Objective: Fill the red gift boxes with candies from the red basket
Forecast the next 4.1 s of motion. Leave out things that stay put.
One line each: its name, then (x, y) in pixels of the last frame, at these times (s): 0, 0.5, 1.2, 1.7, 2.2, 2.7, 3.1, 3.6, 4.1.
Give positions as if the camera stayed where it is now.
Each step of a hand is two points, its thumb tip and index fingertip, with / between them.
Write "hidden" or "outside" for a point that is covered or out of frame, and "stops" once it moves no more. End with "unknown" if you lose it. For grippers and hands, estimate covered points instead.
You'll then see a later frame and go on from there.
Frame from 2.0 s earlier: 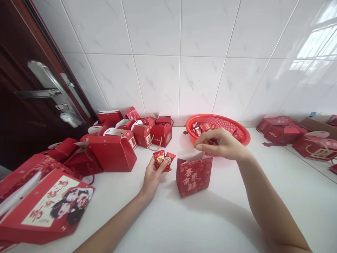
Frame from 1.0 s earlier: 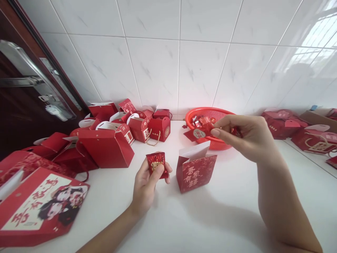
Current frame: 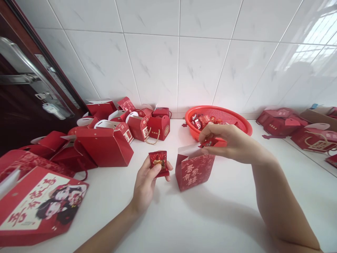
red floral gift bag: (195, 169) (195, 169) (195, 169) (195, 169) (195, 169) (191, 169) (179, 171) (174, 171) (178, 176)
dark red and gold candy packet: (159, 163) (160, 164) (176, 172) (196, 150) hidden hidden hidden hidden hidden
left hand: (160, 162)/(166, 162) (160, 164)/(165, 161) (175, 185)/(181, 174) (172, 175)/(177, 171) (177, 174)/(173, 159) (180, 173)/(176, 157) (169, 162)/(170, 156) (167, 159)/(168, 158) (169, 162)/(170, 156)
right hand: (203, 149)/(203, 146) (200, 144)/(199, 144) (187, 165)/(188, 173) (203, 142)/(203, 147) (206, 156)/(202, 140) (199, 151)/(200, 151) (186, 155)/(194, 155) (187, 162)/(190, 157) (191, 168)/(191, 166)

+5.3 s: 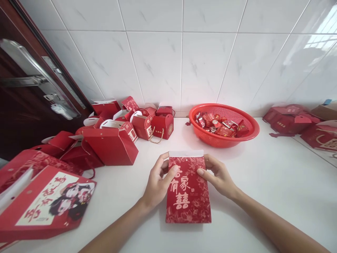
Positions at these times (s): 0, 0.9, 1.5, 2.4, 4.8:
red floral gift bag: (188, 189) (189, 191) (188, 196) (190, 191) (308, 138)
left hand: (178, 165)/(177, 156) (178, 166)/(174, 163) (175, 163)/(172, 161) (178, 166)/(178, 177) unknown
right hand: (198, 169)/(197, 167) (198, 172)/(196, 161) (201, 165)/(195, 164) (203, 165)/(202, 172) unknown

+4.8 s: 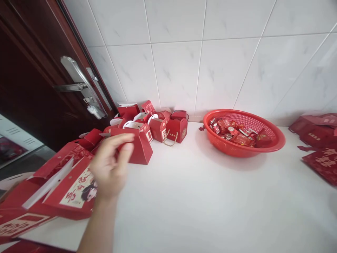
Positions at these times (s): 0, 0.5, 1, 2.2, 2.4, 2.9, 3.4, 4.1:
red gift bag with cartoon couple: (74, 188) (116, 189) (167, 190) (199, 173) stops

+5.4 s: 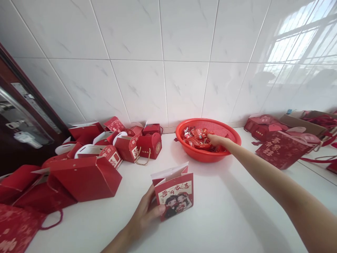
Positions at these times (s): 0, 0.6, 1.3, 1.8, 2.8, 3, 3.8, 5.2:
handful of assorted wrapped candies: (212, 141) (209, 141) (208, 140) (207, 131) (199, 133) (193, 138) (196, 147) (200, 151)
small red wrapped candy: hidden hidden hidden hidden hidden (182, 145) (177, 155) (173, 151)
red candy with white label: hidden hidden hidden hidden hidden (193, 132) (182, 142) (171, 145)
left hand: (166, 202)/(169, 182) (166, 203)/(169, 182) (166, 203)/(169, 182) (166, 203)/(170, 180) (168, 156)/(168, 154) (181, 144)/(180, 142) (177, 146)/(180, 146) (174, 148)/(169, 138)
right hand: (204, 143)/(206, 142) (208, 149)/(201, 141) (206, 146)/(203, 141) (200, 132)/(201, 126) (192, 133)/(194, 128) (187, 139)/(187, 133) (184, 141)/(185, 139) (186, 145)/(188, 144)

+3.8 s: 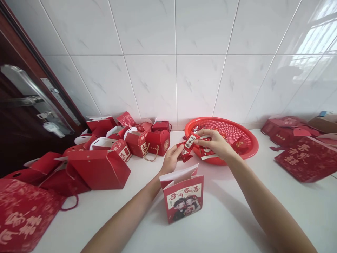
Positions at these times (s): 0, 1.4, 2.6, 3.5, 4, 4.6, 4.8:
handful of assorted wrapped candies: (206, 148) (210, 152) (216, 133) (222, 134) (220, 135) (223, 148) (218, 152)
red candy with white label: (191, 141) (179, 143) (181, 144) hidden hidden hidden hidden
red candy with white label: hidden (194, 146) (188, 149) (191, 160) stops
orange-red candy packet with gold lettering: hidden hidden hidden hidden hidden (210, 134) (204, 137)
left hand: (185, 145)/(188, 145) (183, 147)/(178, 136) (187, 151)/(183, 140) (190, 162)/(191, 162) (192, 162)/(192, 162) (193, 168)/(191, 162) unknown
right hand: (193, 141)/(194, 139) (196, 145)/(197, 143) (209, 129)/(209, 123) (211, 133)/(213, 132) (208, 133)/(210, 132) (210, 140)/(208, 133) (204, 143)/(202, 137)

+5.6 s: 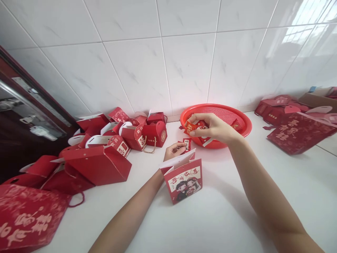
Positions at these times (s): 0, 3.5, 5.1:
handful of assorted wrapped candies: (204, 135) (201, 136) (198, 149)
orange-red candy packet with gold lettering: (191, 127) hidden (182, 162)
right hand: (189, 135)/(188, 130) (186, 140)/(179, 140) (183, 158)/(182, 161)

